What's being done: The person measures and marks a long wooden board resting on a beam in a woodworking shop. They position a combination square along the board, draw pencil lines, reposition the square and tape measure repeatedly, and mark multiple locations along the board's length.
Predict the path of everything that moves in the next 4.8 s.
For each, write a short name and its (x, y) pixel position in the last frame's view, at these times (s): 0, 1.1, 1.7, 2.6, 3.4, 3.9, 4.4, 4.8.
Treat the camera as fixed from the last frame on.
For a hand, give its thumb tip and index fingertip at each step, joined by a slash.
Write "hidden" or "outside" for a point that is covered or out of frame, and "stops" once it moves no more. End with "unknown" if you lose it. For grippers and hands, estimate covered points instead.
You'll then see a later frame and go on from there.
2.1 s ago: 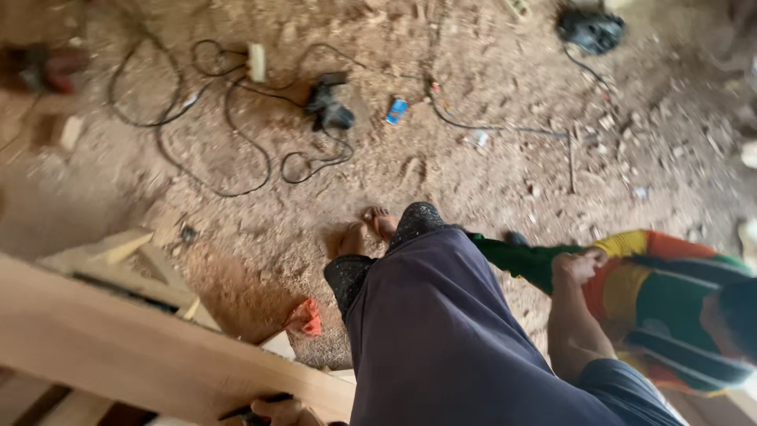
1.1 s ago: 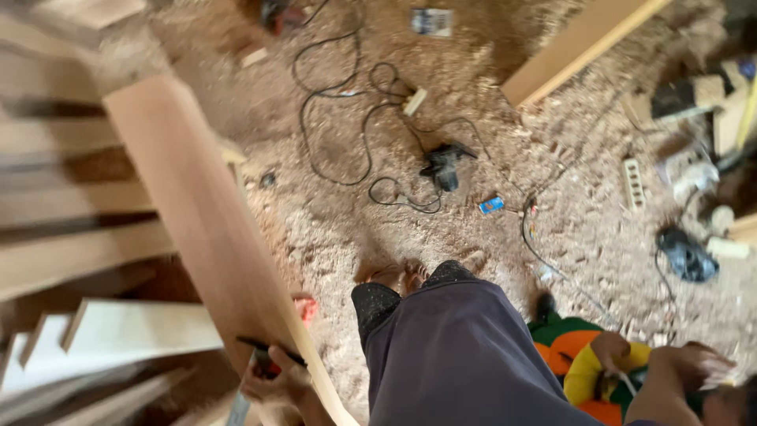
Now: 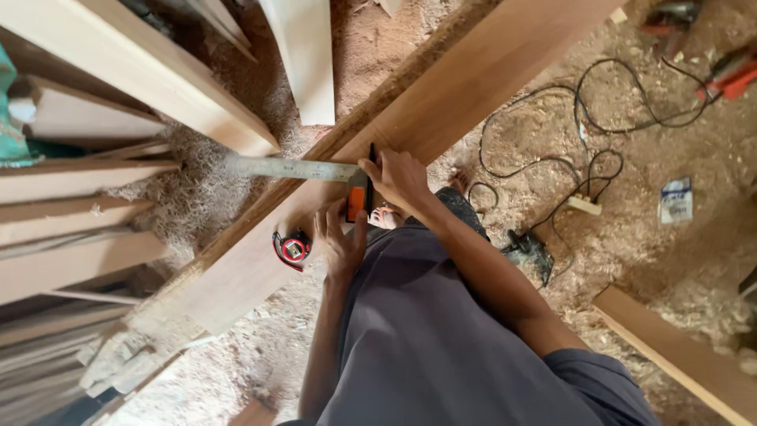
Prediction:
try square with orange handle: (319, 173) (510, 62) outside outside outside outside outside outside
black pencil: (371, 166) (592, 81) (610, 23) (601, 32) outside outside (645, 86) (667, 66)
left hand: (361, 211)/(343, 199) (557, 117)/(537, 93) (586, 62)/(583, 7) (581, 73)/(578, 15) (572, 78)/(573, 26) (586, 66)/(590, 9) (603, 60)/outside (606, 65)/(614, 5)
right hand: (354, 156)/(379, 162) (579, 88)/(563, 95) (593, 23)/(584, 38) (588, 36)/(582, 54) outside outside (639, 84)/(621, 89) (655, 60)/(632, 66)

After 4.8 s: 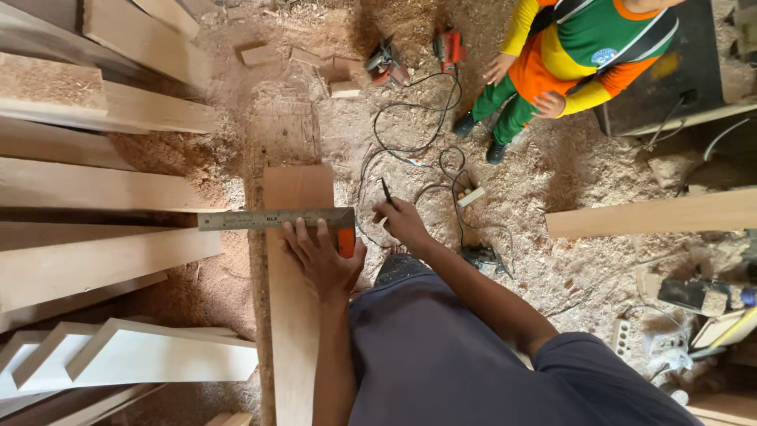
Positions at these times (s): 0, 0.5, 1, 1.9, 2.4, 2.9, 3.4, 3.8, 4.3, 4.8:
try square with orange handle: (293, 219) (295, 219) (279, 228) (278, 225) (277, 224) (278, 223) (268, 222) (270, 222) (278, 221) (274, 212)
black pencil: (387, 195) (379, 202) (349, 201) (333, 205) (332, 204) (332, 196) (270, 199) (284, 199) (322, 152) (327, 189)
left hand: (356, 239)/(320, 221) (361, 239)/(322, 221) (349, 248)/(320, 229) (343, 247)/(318, 228) (344, 245)/(318, 227) (344, 244)/(318, 226) (347, 246)/(317, 224) (345, 245)/(317, 224) (344, 243)/(320, 229) (345, 237)/(319, 220)
right hand: (377, 202)/(371, 211) (370, 207)/(362, 216) (336, 218)/(339, 221) (326, 220)/(330, 222) (326, 218)/(328, 221) (328, 202)/(329, 208) (261, 206)/(255, 200) (280, 207)/(287, 207) (310, 157)/(315, 168) (319, 202)/(323, 204)

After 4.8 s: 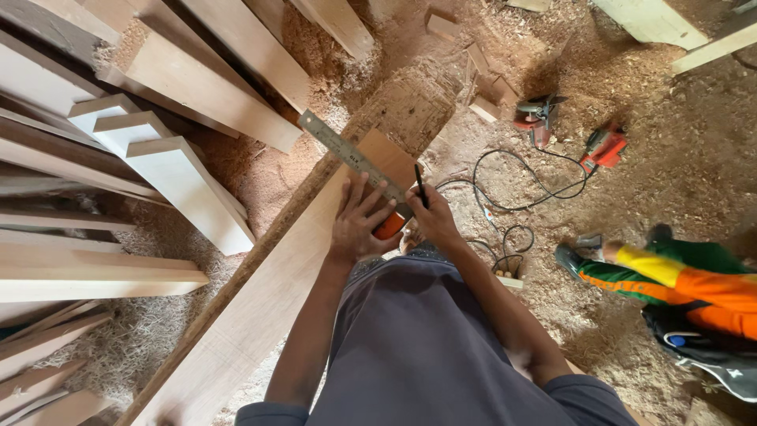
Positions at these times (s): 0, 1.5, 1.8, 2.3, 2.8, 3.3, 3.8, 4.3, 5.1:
try square with orange handle: (367, 169) (374, 166) (367, 160) (370, 166) (366, 166) (376, 165) (455, 114) (334, 238) (260, 339)
black pencil: (421, 187) (430, 134) (409, 163) (353, 107) (473, 193) (430, 188) (471, 167) (408, 230) (303, 335)
left hand: (401, 236)/(393, 205) (409, 232)/(401, 195) (406, 230)/(400, 195) (403, 237)/(399, 193) (399, 232)/(394, 191) (335, 208)/(331, 194) (353, 293)/(351, 284) (359, 301)/(355, 288) (309, 396)/(301, 380)
right hand: (406, 192)/(407, 196) (408, 134)/(402, 139) (393, 161)/(393, 158) (344, 110)/(338, 105) (455, 190)/(455, 202) (417, 189)/(418, 191) (451, 181)/(445, 169) (378, 274)/(374, 271) (300, 355)/(301, 347)

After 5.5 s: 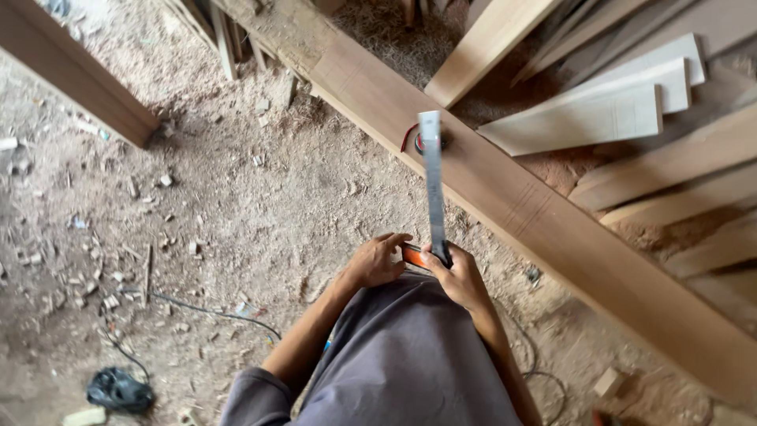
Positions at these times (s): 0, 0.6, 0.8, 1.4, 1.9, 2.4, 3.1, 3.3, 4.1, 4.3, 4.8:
try square with orange handle: (435, 207) (380, 232) (398, 251) (483, 298) (646, 375) (677, 389) (680, 395) (678, 396) (676, 393) stops
black pencil: (491, 279) (399, 241) (409, 256) (513, 333) (553, 417) outside (581, 421) (590, 424) (629, 413) (644, 403) (638, 400)
left hand: (403, 265)/(410, 237) (397, 259)/(400, 252) (401, 270)/(403, 261) (476, 300)/(471, 293) (636, 365)/(634, 358) (667, 379)/(671, 377) (664, 382)/(677, 385) stops
right hand: (426, 255)/(427, 255) (396, 251)/(397, 240) (408, 264)/(410, 254) (511, 341)/(511, 332) (550, 425)/(550, 414) outside (590, 419)/(571, 402) (599, 416)/(586, 403) (642, 406)/(639, 395) (657, 398)/(656, 386) (659, 395)/(649, 381)

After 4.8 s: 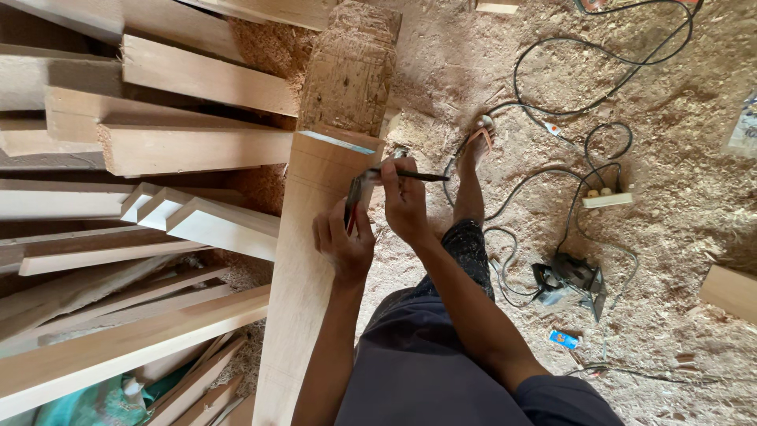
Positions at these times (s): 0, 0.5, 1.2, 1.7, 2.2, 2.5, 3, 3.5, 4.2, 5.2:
try square with orange handle: (357, 187) (357, 210) (361, 202) (360, 203) (353, 209) (361, 205) (361, 205) (360, 204) (350, 212) (355, 233)
black pencil: (409, 174) (473, 180) (454, 194) (410, 185) (403, 203) (443, 206) (450, 207) (444, 213) (402, 198) (486, 223)
left hand: (357, 201)/(347, 199) (352, 231)/(342, 227) (355, 224)/(342, 221) (358, 223)/(344, 221) (356, 223)/(344, 220) (356, 229)/(341, 224) (354, 227)/(340, 223) (354, 226)/(339, 223) (353, 228)/(339, 224) (345, 255)/(332, 255)
right hand: (389, 161)/(382, 168) (455, 170)/(443, 174) (435, 185)/(424, 191) (394, 171)/(382, 180) (386, 193)/(377, 197) (427, 193)/(415, 198) (430, 196)/(420, 202) (424, 203)/(415, 209) (387, 188)/(376, 190) (464, 206)/(444, 211)

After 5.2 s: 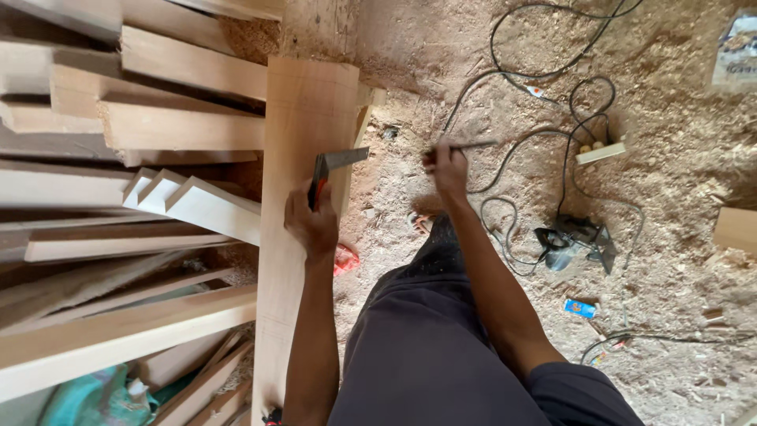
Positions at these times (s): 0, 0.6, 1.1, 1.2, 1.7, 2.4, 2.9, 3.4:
try square with orange handle: (335, 160) (420, 330) (332, 351) (322, 354) (306, 357) (318, 346) stops
black pencil: (465, 147) (570, 347) (490, 344) (474, 344) (393, 342) (410, 346) (403, 340) (398, 337)
left hand: (328, 184)/(315, 182) (404, 345)/(393, 343) (321, 370)/(312, 371) (310, 372)/(301, 373) (304, 367)/(297, 370) (312, 364)/(300, 366) stops
right hand: (441, 130)/(424, 143) (548, 320)/(539, 341) (510, 336)/(503, 349) (488, 319)/(479, 328) (372, 331)/(366, 334) (390, 335)/(382, 341) (382, 332)/(376, 338) (378, 331)/(372, 337)

